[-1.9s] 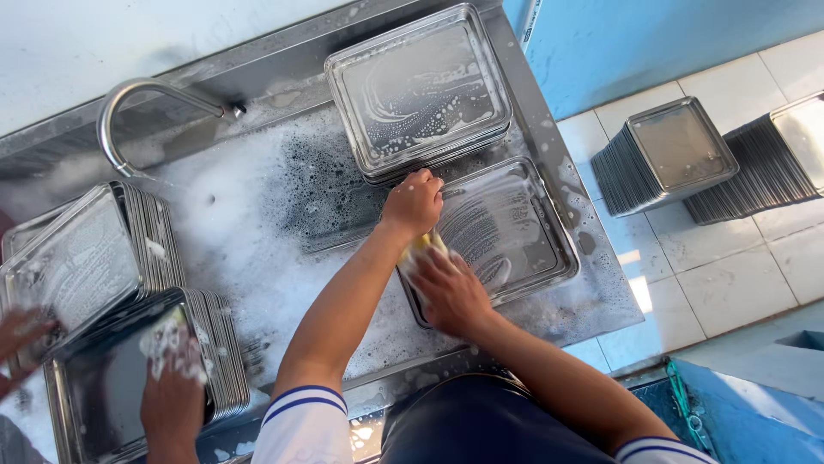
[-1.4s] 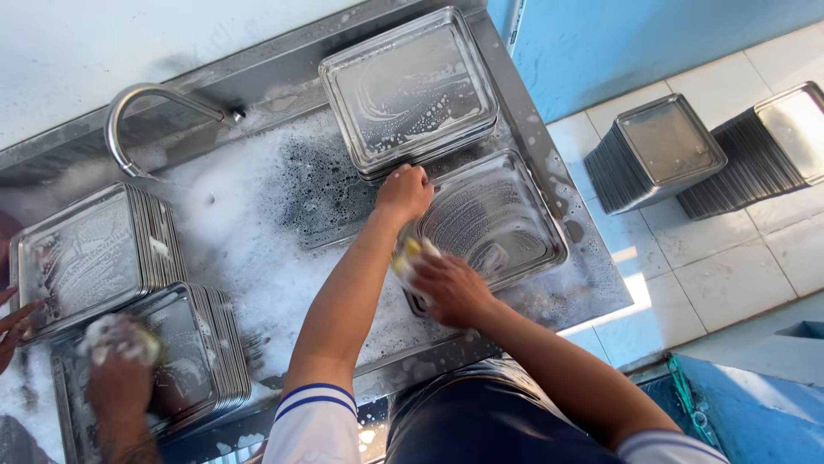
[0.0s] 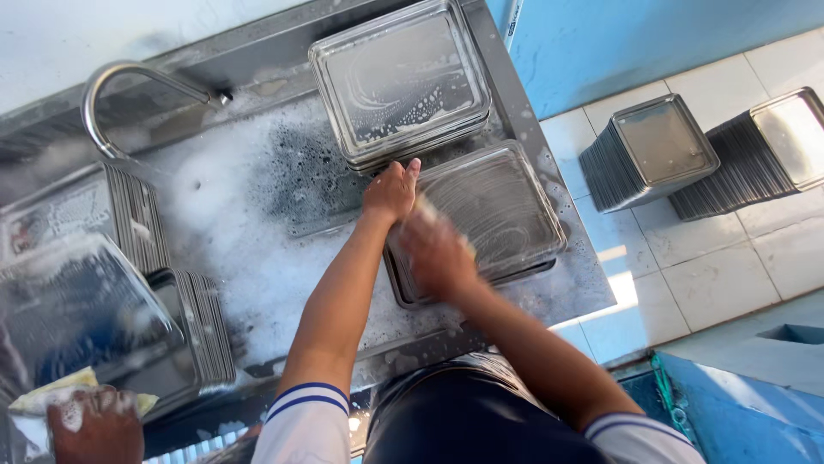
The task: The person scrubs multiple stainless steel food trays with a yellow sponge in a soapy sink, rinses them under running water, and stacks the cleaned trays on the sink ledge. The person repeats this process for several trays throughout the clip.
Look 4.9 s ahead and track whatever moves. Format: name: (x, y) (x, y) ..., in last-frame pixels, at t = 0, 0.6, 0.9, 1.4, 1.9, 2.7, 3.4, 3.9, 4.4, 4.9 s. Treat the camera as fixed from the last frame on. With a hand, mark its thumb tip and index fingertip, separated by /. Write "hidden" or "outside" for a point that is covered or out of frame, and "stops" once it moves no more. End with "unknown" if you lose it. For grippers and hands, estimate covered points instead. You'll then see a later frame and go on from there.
yellow sponge: (435, 226) (574, 224) (534, 214) (438, 194) (364, 179) (439, 193) (453, 261) (582, 194) (479, 167) (561, 231)
stainless steel tray: (476, 222) (492, 249) (455, 270) (387, 82) (408, 81) stops
stainless steel tray: hidden hidden hidden (474, 224) (474, 224) (474, 224) (463, 233) (458, 220) (450, 240) (437, 236)
left hand: (420, 167)/(405, 181) (477, 203)/(451, 181) (461, 223)/(430, 221) (398, 127)/(410, 108) (300, 160)/(294, 147) (396, 146)/(386, 117) (424, 182)/(417, 165) (465, 276)/(475, 258) (408, 203)/(386, 198) (401, 220)/(370, 225)
right hand: (427, 257)/(414, 234) (577, 239)/(582, 210) (536, 229)/(537, 196) (362, 291)/(345, 257) (335, 203)/(323, 177) (435, 225)/(428, 193) (465, 287)/(450, 265) (582, 199)/(587, 176) (464, 207)/(456, 188) (562, 235)/(563, 214)

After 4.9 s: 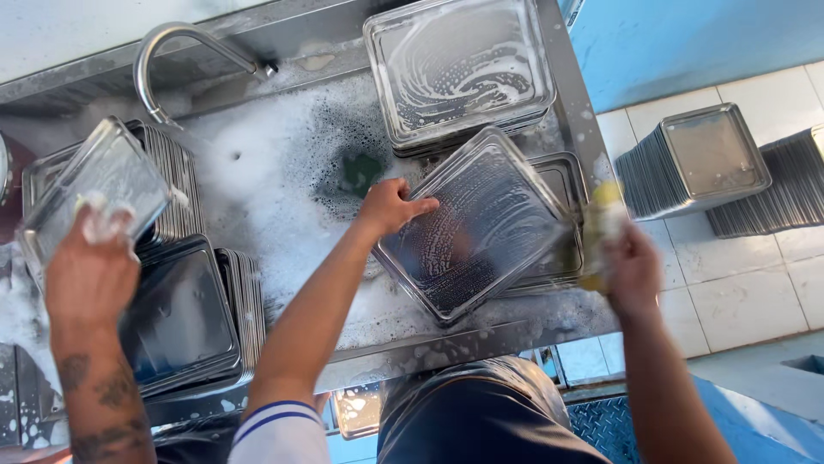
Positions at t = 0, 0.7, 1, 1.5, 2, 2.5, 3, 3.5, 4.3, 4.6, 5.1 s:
yellow sponge: (601, 232) (523, 181) (511, 217) (514, 195) (492, 194) (564, 237) (614, 205) (576, 189) (510, 208) (487, 227) (481, 213)
stainless steel tray: (472, 224) (462, 58) (459, 70) (459, 70) (459, 70) (459, 70) (459, 70) (459, 70) (459, 70) (459, 70) hidden
stainless steel tray: hidden (506, 228) (512, 223) (504, 229) (504, 231) (492, 225) (505, 229) (517, 232) (597, 64) (584, 139) (466, 42)
left hand: (438, 205)/(405, 207) (447, 131)/(451, 116) (470, 182)/(473, 161) (468, 173)/(463, 176) (468, 176)/(461, 181) (452, 173)/(454, 154) (495, 304)/(507, 281) (470, 206)/(447, 182) (484, 152)/(452, 152) (487, 197)/(473, 190) (433, 135)/(433, 131)
right hand: (602, 236)/(605, 214) (518, 207)/(540, 176) (541, 229)/(538, 216) (502, 226)/(503, 197) (466, 220)/(461, 191) (575, 252)/(575, 223) (615, 221)/(632, 189) (566, 229)/(563, 191) (517, 254)/(507, 221) (490, 274)/(479, 241) (472, 257)/(463, 223)

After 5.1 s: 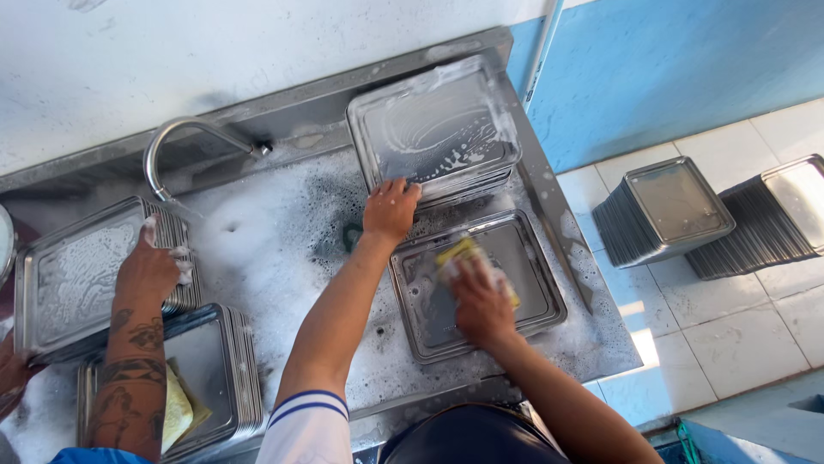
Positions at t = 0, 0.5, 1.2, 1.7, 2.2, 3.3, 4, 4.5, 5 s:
yellow sponge: (466, 264) (471, 261) (669, 278) (523, 271) (516, 269) (506, 255) (623, 276) (462, 318) (434, 338)
stainless steel tray: (434, 129) (423, 155) (423, 155) (423, 155) (423, 155) hidden hidden hidden hidden
stainless steel tray: (478, 285) (484, 301) (493, 280) (485, 300) (505, 230) (424, 132) stops
stainless steel tray: hidden hidden hidden hidden hidden (471, 277) (506, 241) (482, 277) (486, 275)
left hand: (414, 197)/(413, 193) (459, 254)/(448, 236) (482, 295)/(491, 283) (455, 263)/(432, 249) (447, 236)/(425, 245) (427, 239)/(428, 231) (440, 249)/(438, 238) (448, 267)/(425, 236) (449, 240)/(419, 240)
right hand: (462, 308)/(450, 275) (460, 297)/(450, 270) (681, 290)/(684, 262) (522, 313)/(504, 282) (535, 311)/(516, 289) (510, 285)/(486, 271) (655, 303)/(632, 269) (484, 347)/(461, 322) (445, 371)/(420, 357)

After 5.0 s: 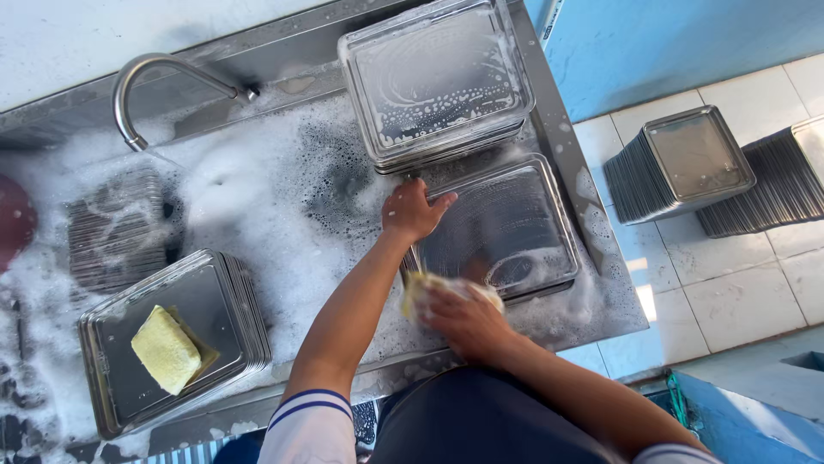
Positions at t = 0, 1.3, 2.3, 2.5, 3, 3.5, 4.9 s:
yellow sponge: (438, 296) (504, 257) (509, 251) (468, 295) (480, 302) (444, 263) (524, 220)
stainless steel tray: (493, 233) (435, 80) (435, 80) (435, 80) (435, 80) hidden hidden
stainless steel tray: hidden (485, 241) (484, 283) (475, 299) (503, 221) (427, 75) (416, 94)
stainless steel tray: hidden hidden (473, 243) (473, 243) (473, 243) (473, 243) (504, 241)
left hand: (455, 195)/(423, 196) (437, 206)/(438, 188) (488, 300)/(494, 271) (456, 251)/(441, 240) (451, 206)/(427, 209) (417, 144)/(432, 125) (453, 251)/(431, 218)
right hand: (448, 329)/(423, 315) (518, 283)/(501, 259) (513, 287)/(502, 262) (488, 331)/(464, 307) (491, 341)/(456, 330) (464, 296)/(439, 275) (529, 251)/(516, 230)

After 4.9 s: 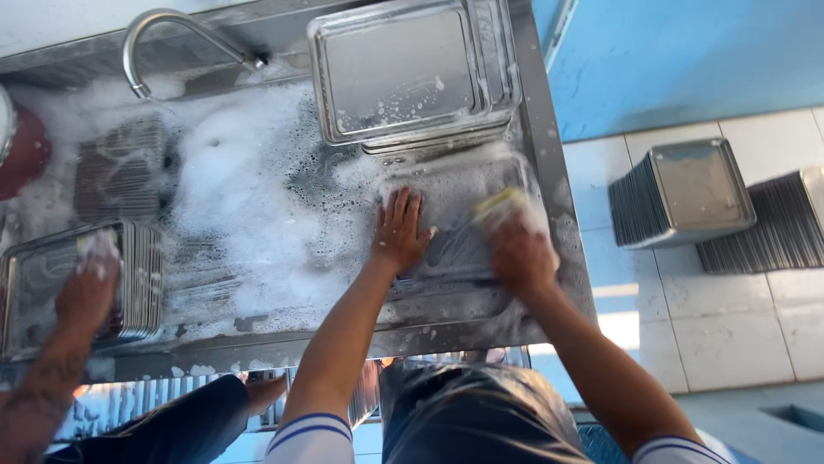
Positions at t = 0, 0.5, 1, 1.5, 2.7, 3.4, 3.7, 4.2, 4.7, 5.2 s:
yellow sponge: (506, 213) (465, 267) (572, 233) (554, 207) (518, 217) stops
stainless steel tray: (463, 217) (477, 219) (476, 223) (471, 206) (437, 39) (440, 61) (443, 67) (456, 59) (428, 126) (301, 331)
stack of stainless steel trays: (425, 80) (425, 80) (425, 80) (425, 80) (425, 80) (443, 72) (445, 76) (458, 68) (431, 131) (309, 328)
left hand: (431, 230)/(415, 195) (429, 200)/(407, 170) (444, 211)/(416, 172) (390, 224)/(380, 201) (367, 106)/(362, 87) (356, 8)/(356, 19) (371, 15)/(366, 27) (386, 91)/(392, 92) (369, 204)/(347, 164) (278, 449)/(279, 422)
right hand: (503, 242)/(495, 220) (465, 301)/(454, 280) (575, 246)/(582, 220) (556, 221)/(551, 207) (526, 69)/(517, 56) outside/(522, 0) (512, 16)/(521, 22) (528, 32)/(519, 47) (507, 110)/(495, 121) (382, 267)/(347, 249)

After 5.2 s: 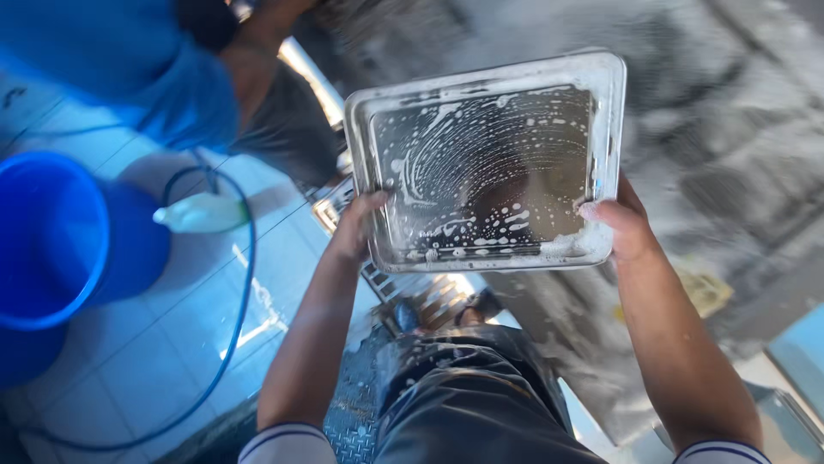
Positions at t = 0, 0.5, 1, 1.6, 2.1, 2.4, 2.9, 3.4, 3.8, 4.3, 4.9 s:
stainless steel tray: (484, 164) (296, 291) (287, 233) (282, 213) (277, 225) (280, 231) (316, 199) (316, 199) hidden hidden hidden
stack of stainless steel trays: (484, 166) (295, 293) (287, 235) (283, 214) (277, 226) (280, 232) (315, 199) (315, 199) hidden hidden hidden
left hand: (382, 202)/(392, 185) (220, 352)/(215, 314) (229, 274)/(222, 251) (226, 237)/(211, 229) (225, 248)/(218, 238) (240, 267)/(226, 254) (324, 177)/(311, 145) (427, 121)/(420, 92) (467, 125)/(474, 99) (481, 152)/(491, 130) (483, 165)/(495, 134)
right hand: (592, 211)/(585, 160) (348, 282)/(339, 260) (309, 210)/(315, 206) (330, 207)/(330, 201) (313, 216)/(311, 208) (319, 226)/(328, 216) (336, 187)/(337, 170) (486, 113)/(517, 112) (491, 137)/(522, 109) (508, 132)/(546, 108) (508, 150)/(550, 102)

